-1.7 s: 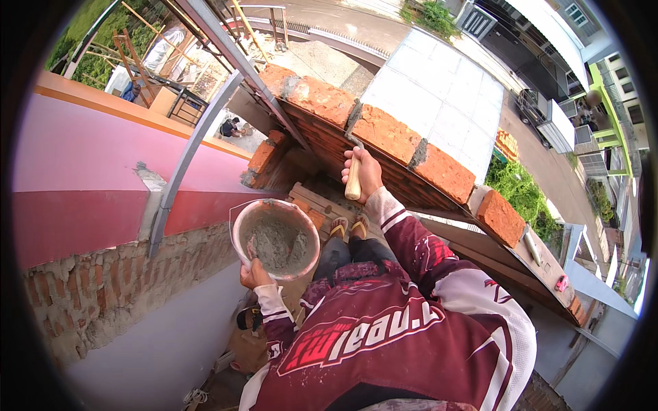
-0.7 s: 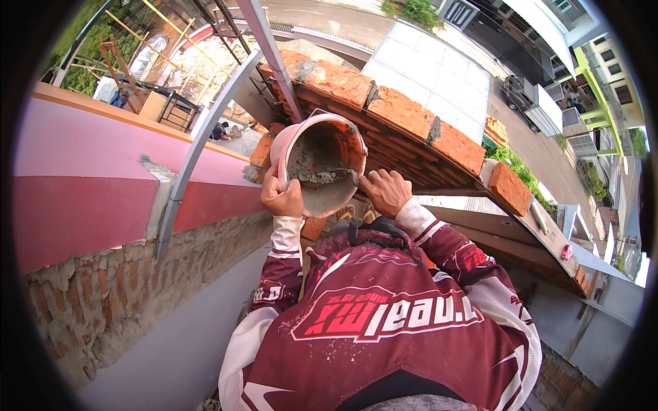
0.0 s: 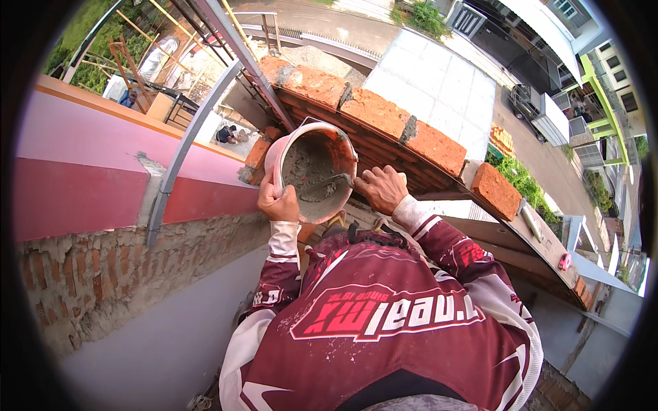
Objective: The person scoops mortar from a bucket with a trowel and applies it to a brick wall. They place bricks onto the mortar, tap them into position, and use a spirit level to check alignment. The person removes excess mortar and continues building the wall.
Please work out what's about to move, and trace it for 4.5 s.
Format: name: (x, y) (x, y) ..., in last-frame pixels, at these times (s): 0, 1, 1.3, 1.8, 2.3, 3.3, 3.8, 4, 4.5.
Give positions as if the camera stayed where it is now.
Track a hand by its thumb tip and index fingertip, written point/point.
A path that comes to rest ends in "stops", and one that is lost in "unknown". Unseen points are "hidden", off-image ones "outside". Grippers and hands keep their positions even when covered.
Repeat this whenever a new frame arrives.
pink mortar bucket: (311, 173) (311, 194) (299, 186) (299, 181) (305, 172) (329, 164) stops
trowel with wooden handle: (337, 182) (366, 175) (373, 166) (467, 189) (478, 192) (353, 151) (334, 180) (362, 151) (344, 169)
left hand: (285, 186)/(282, 191) (287, 212)/(284, 210) (274, 205)/(272, 202) (273, 188)/(271, 192) (277, 181)/(275, 180) (291, 175)/(289, 173) (302, 177)/(297, 183) (319, 181)/(313, 190) (293, 181)/(291, 181)
right hand: (364, 189)/(359, 182) (388, 191)/(388, 188) (392, 183)/(394, 188) (462, 213)/(461, 212) (461, 209)/(469, 209) (364, 178)/(367, 173) (358, 191)/(361, 183) (368, 174)/(373, 172) (372, 185)/(367, 170)

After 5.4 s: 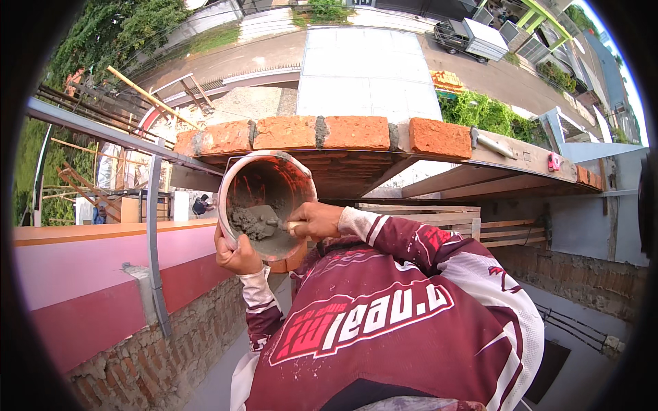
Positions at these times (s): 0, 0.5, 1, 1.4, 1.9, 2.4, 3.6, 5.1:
pink mortar bucket: (267, 204) (264, 201) (247, 202) (261, 205) (255, 204) (262, 203) (270, 222) (254, 211)
trowel with wooden handle: (269, 223) (295, 210) (276, 177) (277, 231) (287, 184) (282, 205) (398, 165) (394, 192)
left hand: (240, 236)/(238, 234) (258, 229)/(254, 241) (239, 230)/(237, 241) (240, 228)/(237, 237) (249, 225)/(245, 235) (243, 228)/(242, 235) (246, 244)/(245, 240) (226, 224)/(227, 224)
right hand: (294, 228)/(295, 231) (307, 219)/(313, 218) (301, 197)/(302, 184) (295, 230)/(304, 237) (308, 202)/(314, 193) (311, 210)/(306, 203) (421, 187)/(420, 199) (384, 202)/(387, 203)

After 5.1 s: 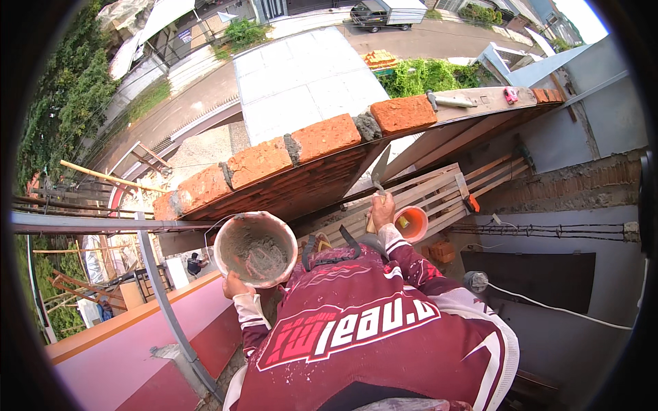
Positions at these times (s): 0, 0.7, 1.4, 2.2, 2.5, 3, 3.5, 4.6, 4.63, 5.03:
pink mortar bucket: (255, 250) (251, 249) (289, 228) (379, 217) (404, 247) (444, 327) hidden hidden hidden hidden
trowel with wooden handle: (378, 180) (354, 174) (362, 166) (393, 248) (409, 280) (414, 331) (419, 243) (291, 288) (294, 293) (307, 298)
left hand: (234, 273)/(234, 273) (229, 270)/(232, 268) (273, 242)/(271, 243) (349, 207)/(343, 210) (348, 212)/(341, 210) (290, 232)/(287, 231) (298, 251)/(292, 249) (319, 280)/(321, 286) (322, 284)/(325, 290) (333, 290)/(335, 295)
right hand: (372, 193)/(376, 192) (351, 191)/(357, 191) (358, 190)/(368, 189) (391, 242)/(388, 238) (417, 274)/(414, 271) (427, 329)/(421, 327) (409, 246)/(412, 248) (421, 134)/(393, 101) (423, 134)/(394, 101) (417, 128)/(389, 98)

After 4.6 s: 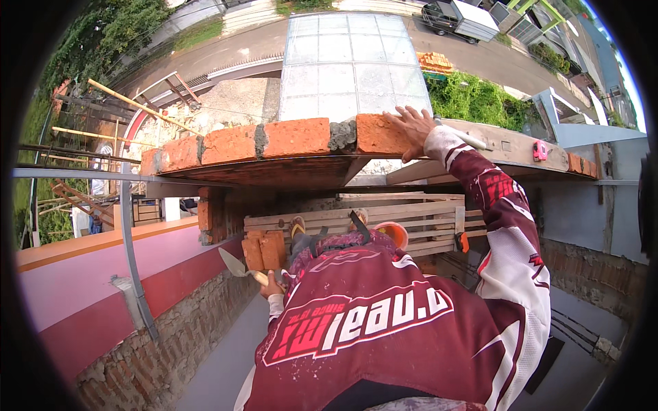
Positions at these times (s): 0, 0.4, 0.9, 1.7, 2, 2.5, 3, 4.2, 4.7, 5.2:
trowel with wooden handle: (242, 269) (255, 277) (262, 242) (281, 219) (284, 218) (292, 218) (374, 231) hidden hidden hidden
orange clay brick: (388, 135) (384, 130) (425, 176) (418, 243) (422, 231) (431, 225) (430, 223) (430, 223) hidden hidden
left hand: (269, 269)/(272, 275) (281, 277)/(282, 282) (282, 259)/(279, 269) (274, 245)/(263, 244) (284, 241)/(278, 236) (292, 231)/(287, 226) (353, 252)/(347, 243) (300, 248)/(290, 244) (203, 204)/(204, 207) (155, 179)/(149, 176)
right hand: (409, 158)/(386, 113) (403, 149)/(381, 108) (442, 210)/(445, 158) (409, 247)/(426, 246) (413, 236)/(428, 232) (417, 222)/(431, 220) (368, 237)/(366, 239) (381, 248)/(388, 240) (389, 190)/(392, 190) (292, 195)/(297, 186)

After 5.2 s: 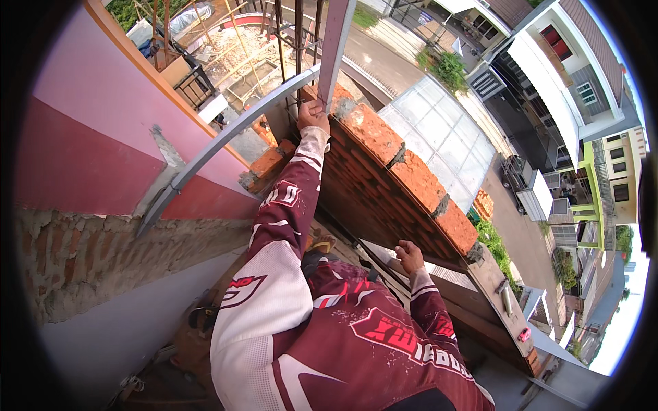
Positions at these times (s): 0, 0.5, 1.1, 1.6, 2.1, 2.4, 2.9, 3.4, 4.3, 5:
thin guide string: hidden hidden (319, 106) (323, 112) (328, 114) (339, 112) (338, 112) (342, 113) (325, 111) (323, 116)
left hand: (321, 112)/(316, 102) (310, 92)/(313, 97) (308, 93)/(310, 95) (317, 114)/(319, 117) (324, 115)/(324, 119) (329, 115)/(332, 121) (328, 113)/(326, 115) (328, 114)/(327, 115) (315, 98)/(315, 104) (307, 95)/(310, 97)
right hand: (396, 248)/(400, 242) (399, 285)/(405, 282) (390, 275)/(396, 271) (393, 286)/(398, 284) (368, 181)/(369, 175) (349, 107)/(346, 108) (334, 99)/(334, 102) (347, 104)/(349, 108) (330, 103)/(326, 104) (339, 115)/(339, 115)

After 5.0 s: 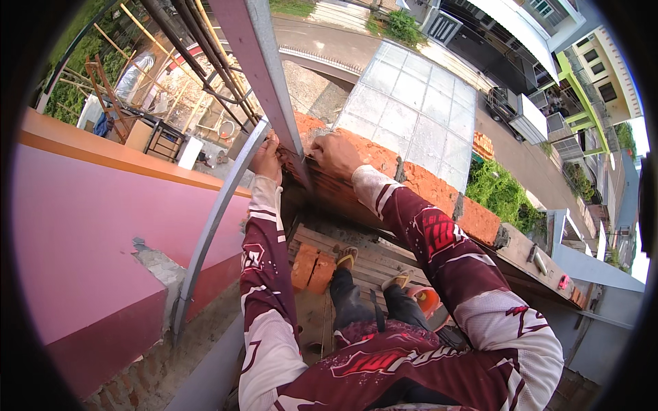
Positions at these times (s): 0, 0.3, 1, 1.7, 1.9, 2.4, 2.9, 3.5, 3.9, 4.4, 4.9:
thin guide string: (299, 156) (301, 155) (317, 164) (324, 168) (325, 166) (317, 170) (306, 147) (349, 112) (310, 38) (271, 41) (266, 82)
left hand: (274, 138)/(278, 138) (283, 133)/(287, 136) (303, 165)/(309, 166) (293, 168)/(293, 169) (300, 164)/(300, 163) (299, 168)/(300, 171) (274, 150)/(277, 154) (286, 169)/(284, 162) (239, 77)/(248, 69) (268, 45)/(272, 36) (234, 95)/(240, 102)
right hand: (316, 151)/(316, 149) (317, 150)/(315, 135) (324, 165)/(322, 170) (348, 180)/(353, 180) (340, 177)/(346, 173) (331, 165)/(335, 163) (339, 140)/(344, 145) (422, 50)/(418, 60) outside/(362, 14) (258, 36)/(254, 38) (294, 74)/(306, 78)

